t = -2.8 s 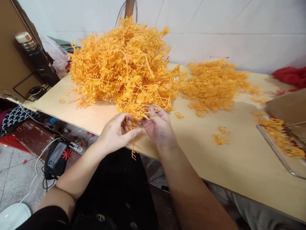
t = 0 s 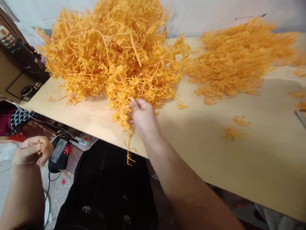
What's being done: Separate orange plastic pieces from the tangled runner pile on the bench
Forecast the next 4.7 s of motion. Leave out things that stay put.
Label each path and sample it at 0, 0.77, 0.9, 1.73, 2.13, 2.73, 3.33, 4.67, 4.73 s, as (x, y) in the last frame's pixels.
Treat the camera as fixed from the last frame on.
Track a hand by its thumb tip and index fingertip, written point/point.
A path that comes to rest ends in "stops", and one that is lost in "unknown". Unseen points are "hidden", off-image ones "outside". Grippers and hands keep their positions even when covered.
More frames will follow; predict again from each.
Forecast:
orange plastic runner branch: (127, 119) (123, 120) (122, 120) (122, 118) (118, 120) (115, 123) (111, 127) (118, 123) (116, 125)
handful of small orange plastic pieces: (40, 149) hidden hidden (50, 138) (74, 128) (101, 118) (96, 122) (48, 156) (62, 139)
left hand: (49, 143)/(52, 148) (124, 116)/(113, 120) (114, 112)/(109, 117) (55, 128)/(69, 136) (117, 127)/(109, 127) (100, 121)/(101, 121) (91, 122)/(92, 124) (51, 153)/(54, 166) (64, 134)/(68, 146)
right hand: (129, 98)/(133, 106) (124, 103)/(131, 108) (126, 101)/(133, 107) (123, 100)/(131, 107) (121, 103)/(129, 110) (111, 116)/(116, 113) (107, 126)/(108, 120) (118, 115)/(120, 119) (115, 119)/(116, 118)

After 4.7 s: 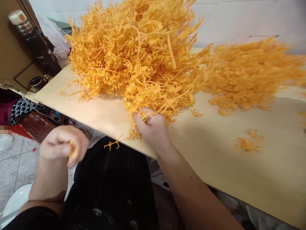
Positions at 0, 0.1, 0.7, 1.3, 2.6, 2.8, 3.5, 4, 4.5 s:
orange plastic runner branch: (135, 124) (133, 125) (130, 127) (138, 124) (137, 125) (137, 128) (138, 126) (143, 127) (145, 125)
handful of small orange plastic pieces: (73, 151) (84, 134) (117, 119) (70, 102) (120, 121) (123, 124) (124, 120) (133, 121) (117, 113)
left hand: (79, 148)/(77, 162) (88, 129)/(90, 142) (133, 121)/(125, 124) (70, 87)/(74, 97) (130, 118)/(124, 122) (139, 128)/(129, 134) (130, 122)/(129, 127) (145, 124)/(134, 133) (122, 118)/(121, 124)
right hand: (136, 115)/(137, 119) (133, 119)/(132, 118) (131, 124)/(128, 119) (138, 116)/(136, 116) (134, 129)/(136, 125) (138, 116)/(143, 127) (141, 116)/(140, 123) (143, 111)/(137, 117) (152, 103)/(147, 113)

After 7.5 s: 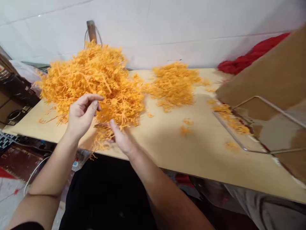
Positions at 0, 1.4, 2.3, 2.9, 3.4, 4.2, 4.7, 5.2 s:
left hand: (102, 104)/(106, 102) (104, 141)/(106, 138) (115, 125)/(110, 127) (110, 119)/(107, 122) (74, 112)/(74, 111) (117, 143)/(114, 149) (114, 142)/(112, 146) (118, 143)/(113, 150)

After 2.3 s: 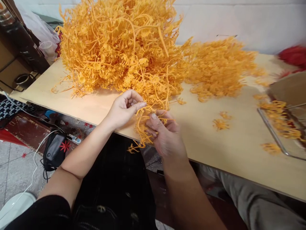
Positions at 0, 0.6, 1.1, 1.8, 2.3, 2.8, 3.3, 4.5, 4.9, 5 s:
orange plastic runner branch: (143, 125) (140, 124) (146, 128) (142, 127) (143, 125) (145, 125) (150, 127) hidden (160, 124) (159, 123)
left hand: (149, 101)/(141, 104) (146, 93)/(138, 97) (105, 75)/(104, 74) (144, 123)/(138, 129) (140, 121)/(137, 126) (147, 124)/(138, 130) (150, 129)/(141, 135) (152, 133)/(151, 135) (169, 139)/(158, 144) (168, 147)/(152, 152)
right hand: (150, 115)/(152, 118) (142, 118)/(141, 123) (152, 112)/(153, 120) (154, 112)/(155, 117) (150, 103)/(157, 119) (150, 105)/(159, 118) (152, 104)/(160, 116) unknown

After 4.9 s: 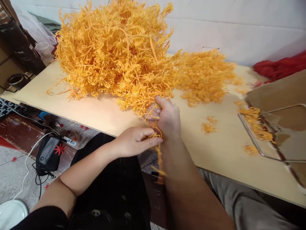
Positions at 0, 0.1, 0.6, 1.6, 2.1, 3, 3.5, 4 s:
orange plastic runner branch: (154, 128) (154, 126) (147, 127) (155, 157) stops
left hand: (163, 142)/(153, 147) (162, 150)/(147, 155) (196, 228)/(158, 211) (192, 141)/(209, 115) (177, 134)/(180, 133) (169, 133)/(175, 134) stops
right hand: (156, 95)/(165, 105) (157, 97)/(166, 106) (145, 102)/(151, 110) (198, 116)/(184, 114) unknown

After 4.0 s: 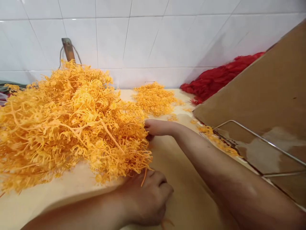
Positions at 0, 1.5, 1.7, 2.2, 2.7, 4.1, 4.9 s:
orange plastic sprig: hidden hidden (147, 86) (153, 98) hidden hidden hidden
orange plastic sprig: hidden hidden hidden hidden hidden (154, 98) (142, 110)
right hand: (142, 133)/(143, 134) (131, 92)/(130, 92) (145, 90)/(144, 86) (159, 80)/(153, 76) (107, 113)/(104, 110) (156, 89)/(150, 87) (148, 114)/(144, 108)

